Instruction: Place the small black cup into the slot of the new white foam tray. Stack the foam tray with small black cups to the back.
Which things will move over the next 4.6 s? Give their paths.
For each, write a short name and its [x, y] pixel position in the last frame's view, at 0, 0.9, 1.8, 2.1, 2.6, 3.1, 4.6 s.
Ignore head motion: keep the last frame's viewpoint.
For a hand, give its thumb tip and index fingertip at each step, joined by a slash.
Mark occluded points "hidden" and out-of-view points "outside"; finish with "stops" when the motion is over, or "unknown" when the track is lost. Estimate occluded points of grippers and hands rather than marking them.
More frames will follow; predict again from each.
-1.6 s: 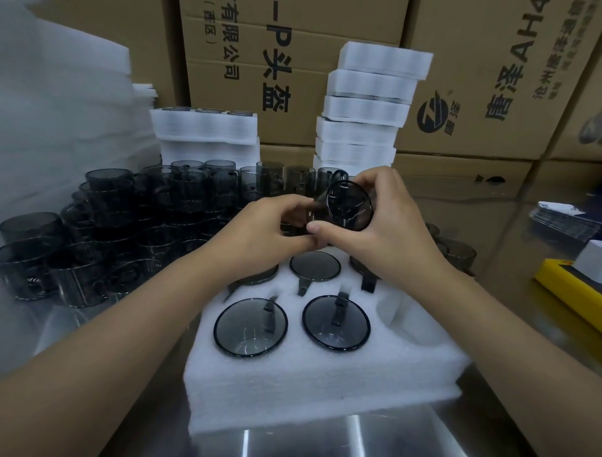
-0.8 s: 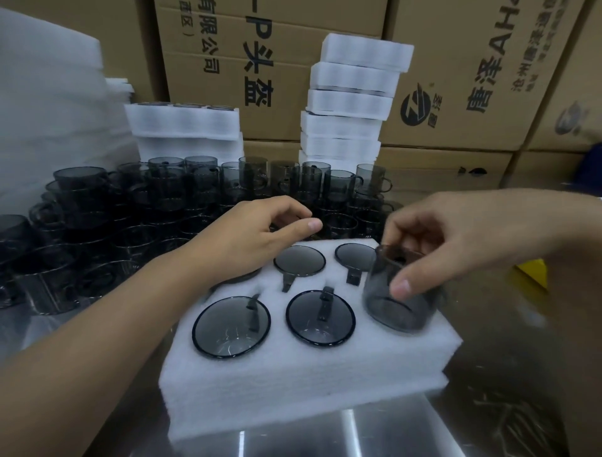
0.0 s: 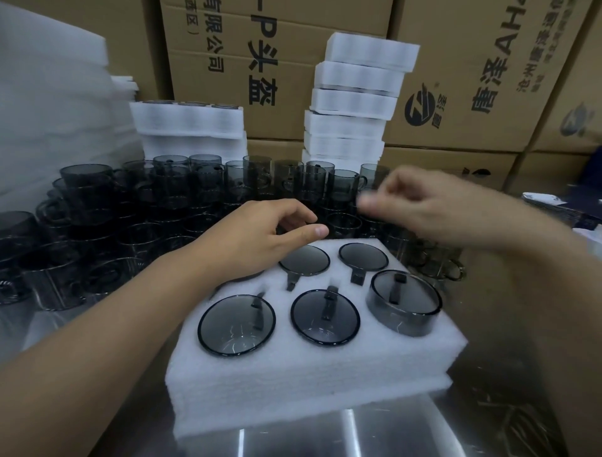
white foam tray filled with cups: [312, 337] [312, 337] [329, 301] [266, 73] [188, 63] [191, 87] [185, 84]
small black glass cup: [404, 302] [404, 302] [350, 95] [332, 28] hidden hidden hidden
white foam tray with six slots: hidden hidden outside outside outside outside [305, 225]
left hand: [328, 226]/[328, 222] [308, 233]/[317, 234] [212, 374]/[289, 287] [171, 59]/[220, 17] [138, 45]/[165, 30] [146, 89]/[161, 58] [212, 276]/[244, 228]
right hand: [359, 197]/[364, 212] [309, 246]/[306, 221] [407, 353]/[348, 265] [309, 68]/[308, 24] [226, 71]/[225, 53] [223, 98]/[214, 77] [405, 145]/[379, 162]

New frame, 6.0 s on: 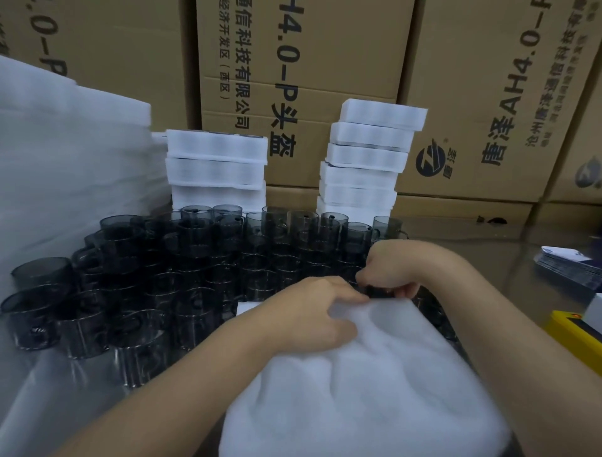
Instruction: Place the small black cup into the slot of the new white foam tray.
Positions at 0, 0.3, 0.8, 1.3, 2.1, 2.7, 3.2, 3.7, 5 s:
small black glass cup: [357, 238] [357, 238] [355, 235] [354, 206] [320, 261] [308, 262] [304, 259] [305, 264] [269, 317]
left hand: [352, 323]/[375, 298] [340, 294]/[367, 300] [342, 299]/[365, 309] [319, 258]/[333, 244] [308, 242]/[310, 231] [303, 253]/[311, 229] [301, 249]/[319, 236] [331, 298]/[315, 224] [310, 310]/[270, 309]
right hand: [359, 275]/[374, 291] [355, 246]/[365, 258] [362, 250]/[362, 227] [348, 207]/[350, 208] [316, 262]/[305, 248] [318, 258]/[303, 243] [316, 251]/[302, 251] [314, 250]/[301, 260] [318, 241]/[300, 263]

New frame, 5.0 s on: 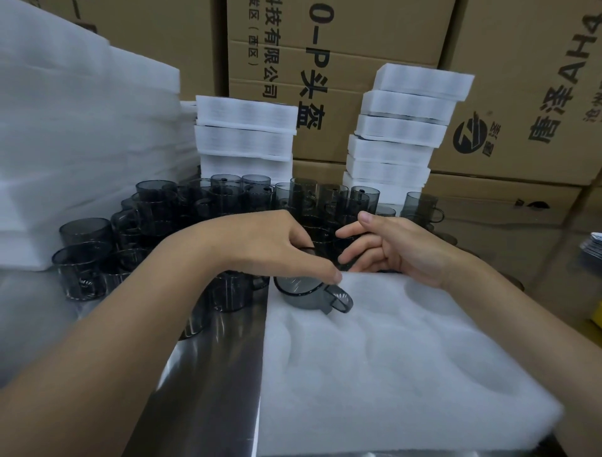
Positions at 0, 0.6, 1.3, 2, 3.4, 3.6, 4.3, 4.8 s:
small black glass cup: [305, 283] [312, 278] [312, 282] [312, 285] [314, 293] stops
left hand: [349, 278]/[303, 276] [323, 311]/[353, 266] [330, 289]/[331, 280] [315, 299]/[319, 270] [314, 310]/[328, 286] [307, 306]/[323, 287] [312, 307]/[326, 281] [317, 305]/[328, 280]
right hand: [355, 210]/[333, 233] [354, 213]/[332, 239] [337, 256]/[322, 262] [333, 279]/[320, 290] [330, 292]/[324, 297] [330, 290]/[326, 297] [410, 187]/[415, 168] [417, 211]/[422, 207]

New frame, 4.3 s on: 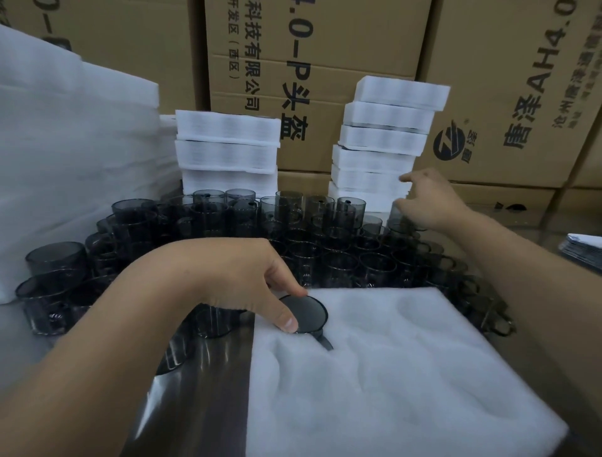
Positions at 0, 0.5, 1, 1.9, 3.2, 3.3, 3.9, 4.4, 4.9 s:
small black glass cup: [404, 217] [403, 217] [375, 200] [358, 245] [351, 261] [351, 262] [365, 265] [371, 304] [368, 305]
left hand: [302, 330]/[316, 300] [307, 328]/[318, 299] [319, 309]/[321, 306] [341, 230]/[342, 232] [317, 258]/[345, 241] [317, 258]/[346, 242] [337, 230]/[350, 246] [345, 241]/[350, 256] [374, 278]/[342, 301]
right hand: [395, 198]/[399, 178] [404, 220]/[408, 216] [383, 193]/[385, 201] [351, 266]/[349, 257] [345, 287]/[347, 226] [344, 288]/[345, 227] [354, 276]/[353, 220] [382, 298]/[342, 266] [358, 308]/[333, 272]

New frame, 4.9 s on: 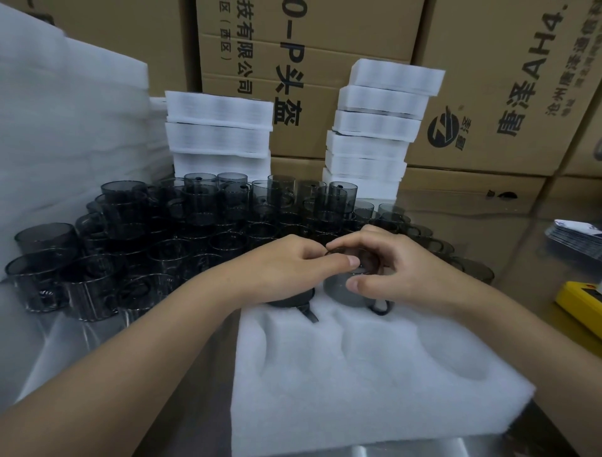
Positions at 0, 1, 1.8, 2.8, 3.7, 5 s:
small black glass cup: [352, 279] [353, 281] [354, 286] [358, 291] stops
small black glass cup: [341, 199] [341, 199] [341, 199] [341, 199] [339, 176] [346, 234]
left hand: [360, 255]/[330, 279] [353, 270]/[350, 285] [348, 285]/[354, 285] [347, 295]/[351, 279] [345, 296]/[350, 280] [333, 258]/[312, 250]
right hand: [344, 284]/[321, 250] [353, 235]/[338, 257] [341, 258]/[342, 278] [335, 222]/[345, 238] [345, 180]/[349, 180] [346, 249]/[370, 235]

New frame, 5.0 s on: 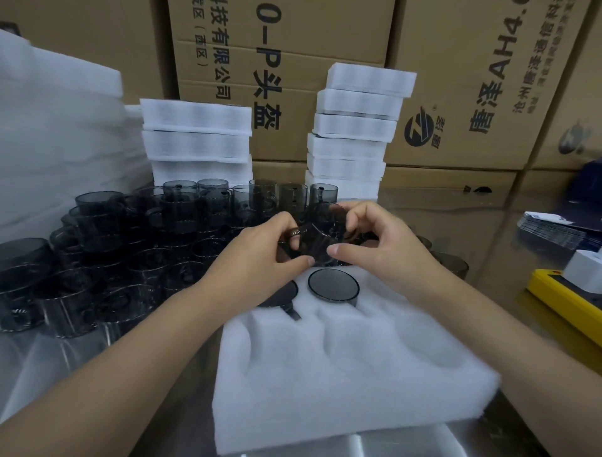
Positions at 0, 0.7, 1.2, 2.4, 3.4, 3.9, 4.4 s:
small black glass cup: [322, 236] [328, 224] [339, 221] [396, 276] [391, 283] [388, 281] hidden
left hand: [315, 259]/[293, 252] [300, 266]/[318, 264] [325, 262]/[338, 257] [375, 295]/[395, 252] [386, 308]/[386, 275] [377, 313]/[382, 274] unknown
right hand: [326, 250]/[348, 235] [329, 249]/[336, 192] [327, 245]/[334, 185] [402, 295]/[360, 255] [394, 275]/[392, 265] [330, 183]/[333, 190] unknown

